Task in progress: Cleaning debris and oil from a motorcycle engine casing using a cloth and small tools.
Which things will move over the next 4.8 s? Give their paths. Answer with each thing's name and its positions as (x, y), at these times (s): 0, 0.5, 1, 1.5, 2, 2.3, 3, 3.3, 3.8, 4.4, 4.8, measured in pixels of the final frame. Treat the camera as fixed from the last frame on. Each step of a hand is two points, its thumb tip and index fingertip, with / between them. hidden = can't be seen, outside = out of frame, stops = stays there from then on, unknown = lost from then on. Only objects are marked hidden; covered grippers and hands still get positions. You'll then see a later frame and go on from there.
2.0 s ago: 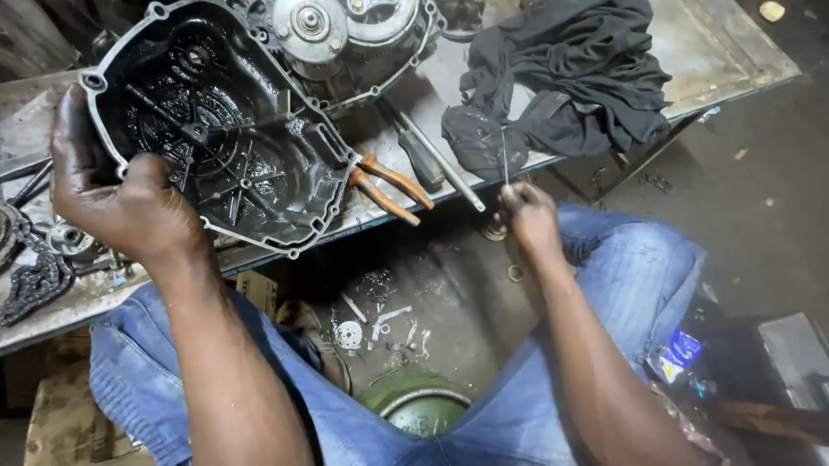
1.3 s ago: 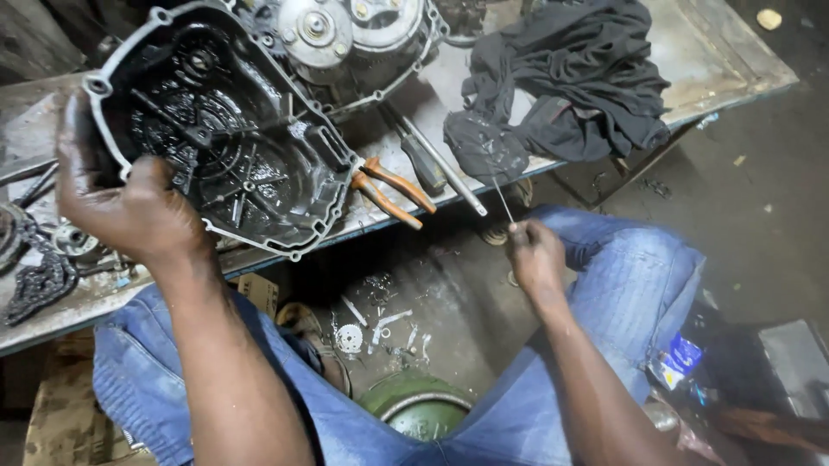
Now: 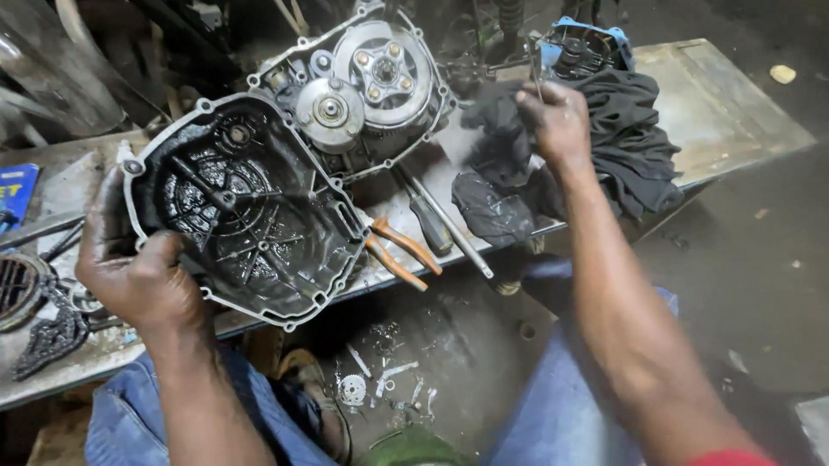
oily metal engine casing cover: (241, 207) (240, 207) (234, 207) (227, 212) (227, 211) (227, 209) (226, 210) (219, 214) (209, 216) (217, 216) (229, 217)
dark grey cloth: (598, 145) (550, 160) (480, 192) (474, 195) (477, 191) (475, 193) (482, 197) (477, 200) (471, 209) (466, 207) (464, 210)
thin metal pick tool: (536, 75) (452, 111) (341, 159) (365, 183) (359, 216) (352, 207) (357, 223) (345, 224) (330, 226) (329, 234) (342, 230)
left hand: (171, 234)/(113, 166) (166, 232)/(109, 169) (171, 244)/(104, 175) (167, 245)/(101, 171) (164, 236)/(108, 171) (157, 236)/(106, 173) (166, 247)/(102, 174) (157, 241)/(104, 172) (151, 238)/(97, 173) (149, 251)/(116, 195) (159, 246)/(135, 185)
right hand: (519, 96)/(520, 86) (468, 110)/(480, 117) (334, 186)/(332, 176) (386, 204)/(375, 190) (387, 231)/(365, 210) (380, 229)/(358, 207) (371, 232)/(363, 228) (364, 231)/(357, 221) (352, 254)/(341, 225) (364, 252)/(348, 246) (372, 251)/(348, 228)

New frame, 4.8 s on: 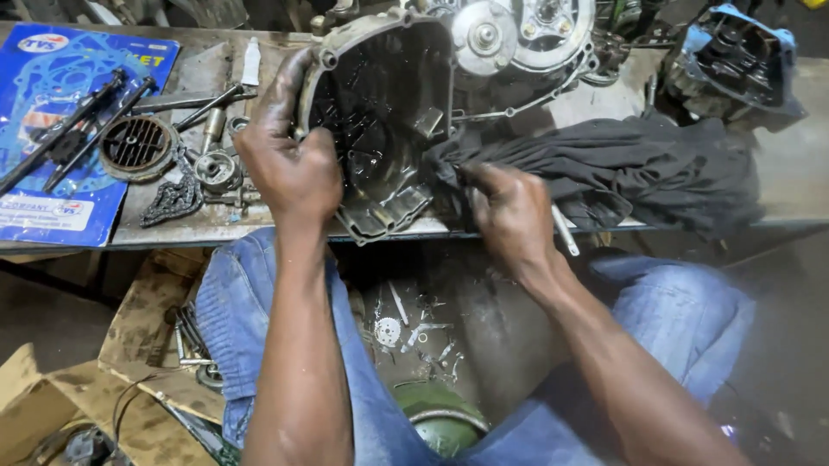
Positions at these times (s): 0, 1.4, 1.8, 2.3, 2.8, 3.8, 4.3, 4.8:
thin metal pick tool: (457, 168) (443, 175) (437, 176) (429, 171) (448, 179) (433, 167) (443, 173) (454, 179)
left hand: (312, 135)/(312, 70) (326, 130)/(328, 70) (327, 131)/(332, 74) (327, 131)/(333, 67) (329, 136)/(341, 90) (334, 137)/(337, 82) (325, 137)/(330, 84) (335, 141)/(325, 83)
right hand: (482, 195)/(463, 168) (467, 201)/(450, 179) (457, 196)/(438, 178) (455, 200)/(437, 175) (478, 208)/(460, 183) (456, 191)/(434, 171) (465, 178)/(439, 167) (465, 177)/(463, 184)

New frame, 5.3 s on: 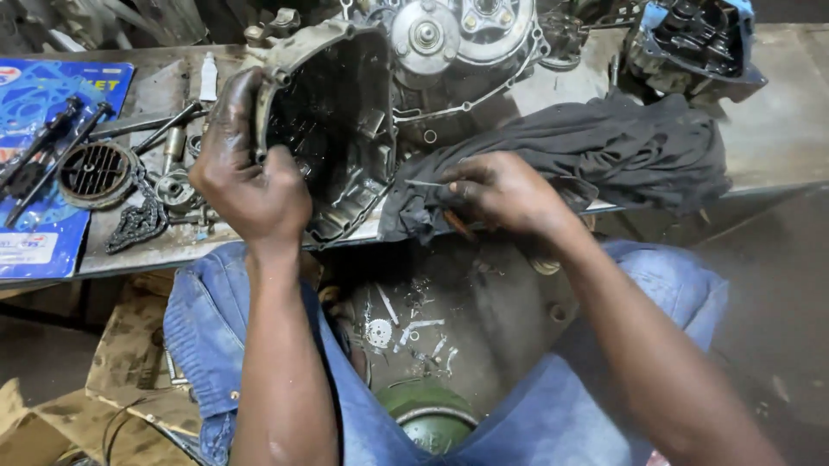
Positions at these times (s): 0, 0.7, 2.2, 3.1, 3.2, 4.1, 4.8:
oily metal engine casing cover: (329, 129) (319, 121) stops
thin metal pick tool: (426, 184) hidden (397, 174) hidden hidden (388, 186) (381, 174)
left hand: (265, 150)/(267, 108) (250, 100)/(243, 21) (249, 104)/(249, 23) (240, 109)/(241, 26) (241, 115)/(243, 27) (249, 113)/(249, 31) (246, 120)/(247, 78)
right hand: (448, 190)/(437, 182) (443, 145)/(448, 142) (416, 206)/(401, 178) (394, 200)/(378, 191) (396, 204)/(383, 192) (405, 209)/(392, 185) (391, 199)/(376, 174)

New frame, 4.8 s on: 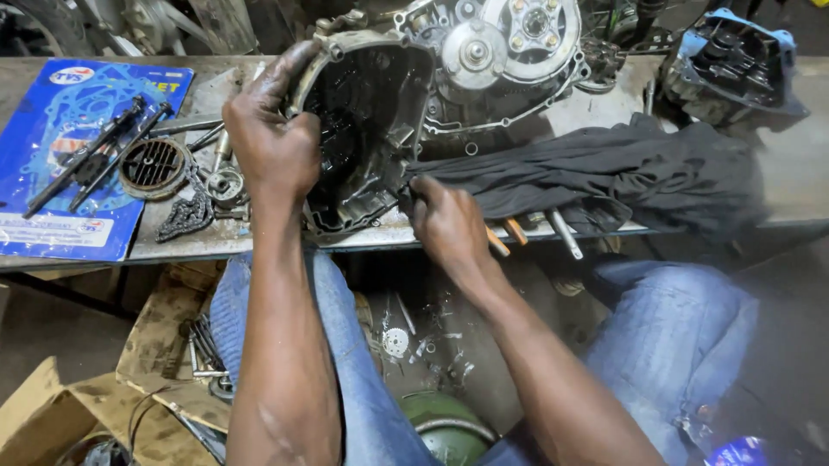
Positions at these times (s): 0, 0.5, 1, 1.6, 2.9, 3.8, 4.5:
left hand: (303, 124)/(307, 85) (296, 120)/(315, 57) (302, 119)/(313, 60) (304, 126)/(316, 63) (302, 126)/(311, 67) (297, 117)/(312, 50) (298, 110)/(313, 46)
right hand: (426, 207)/(412, 183) (436, 197)/(418, 173) (446, 212)/(432, 194) (444, 220)/(429, 202) (422, 201)/(416, 212) (426, 202)/(420, 202) (418, 186)/(407, 195)

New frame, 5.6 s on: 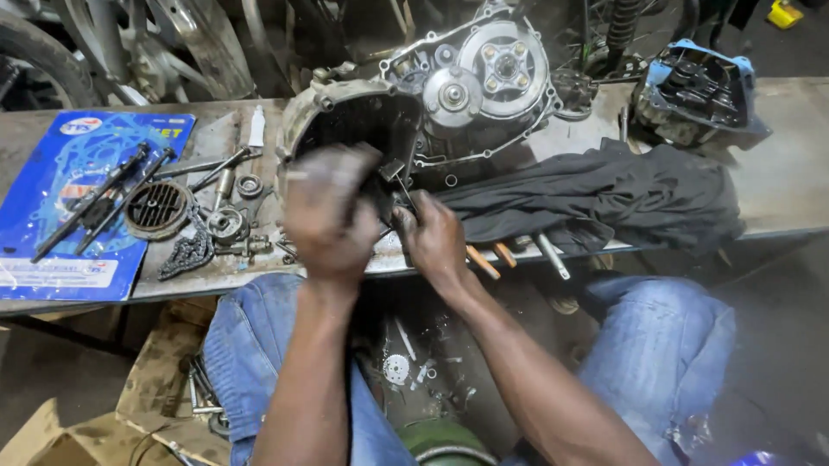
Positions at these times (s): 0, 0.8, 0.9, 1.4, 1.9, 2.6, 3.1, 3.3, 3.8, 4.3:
oily metal engine casing cover: (352, 142) (352, 142) (352, 142) (352, 142) (352, 142) (342, 153) (333, 153) (332, 158) (329, 157) (332, 164)
dark grey cloth: (583, 197) (608, 202) (608, 202) (623, 202) (624, 202) (584, 203) (588, 200) (580, 206) (574, 204) (578, 210)
thin metal pick tool: (407, 194) (524, 177) (528, 178) (554, 180) (574, 163) hidden hidden hidden hidden (371, 203)
left hand: (356, 196)/(370, 153) (375, 190)/(372, 172) (409, 187)/(409, 175) (469, 216)/(464, 207) (360, 184)/(362, 177) (274, 82)/(274, 73) (268, 72)/(262, 83) (267, 83)/(252, 89) (268, 84)/(253, 91) (273, 105)/(256, 98)
right hand: (400, 211)/(405, 205) (495, 205)/(495, 196) (497, 205)/(495, 197) (527, 190)/(524, 188) (565, 164)/(578, 166) (386, 237)/(382, 237) (392, 179)/(390, 176) (378, 223)/(379, 215) (379, 197)/(374, 187) (408, 203)/(399, 193)

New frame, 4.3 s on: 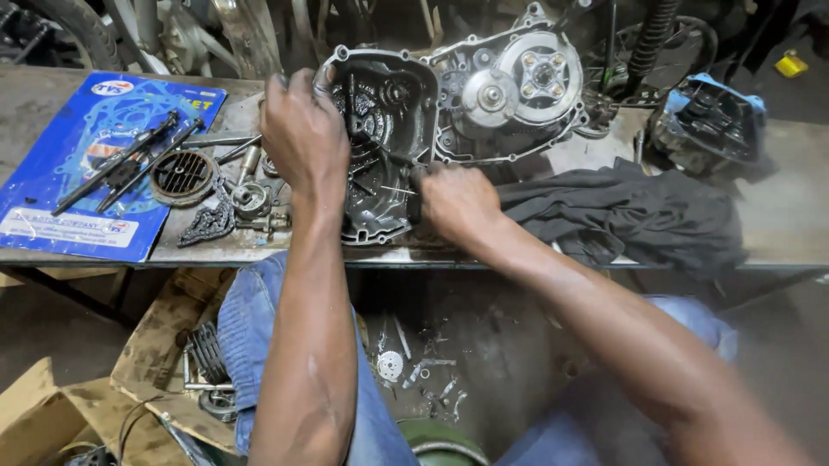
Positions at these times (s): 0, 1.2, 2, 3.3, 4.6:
oily metal engine casing cover: (378, 142) (384, 143) (395, 152) stops
thin metal pick tool: (399, 190) (405, 183) hidden (443, 224) (427, 160)
left hand: (323, 82)/(306, 74) (325, 91)/(307, 87) (333, 106)/(320, 94) (334, 95)/(321, 101) (330, 138)/(325, 102)
right hand: (436, 193)/(426, 183) (420, 171)/(434, 198) (431, 229)/(431, 224) (471, 245)/(464, 242) (447, 183)/(441, 146)

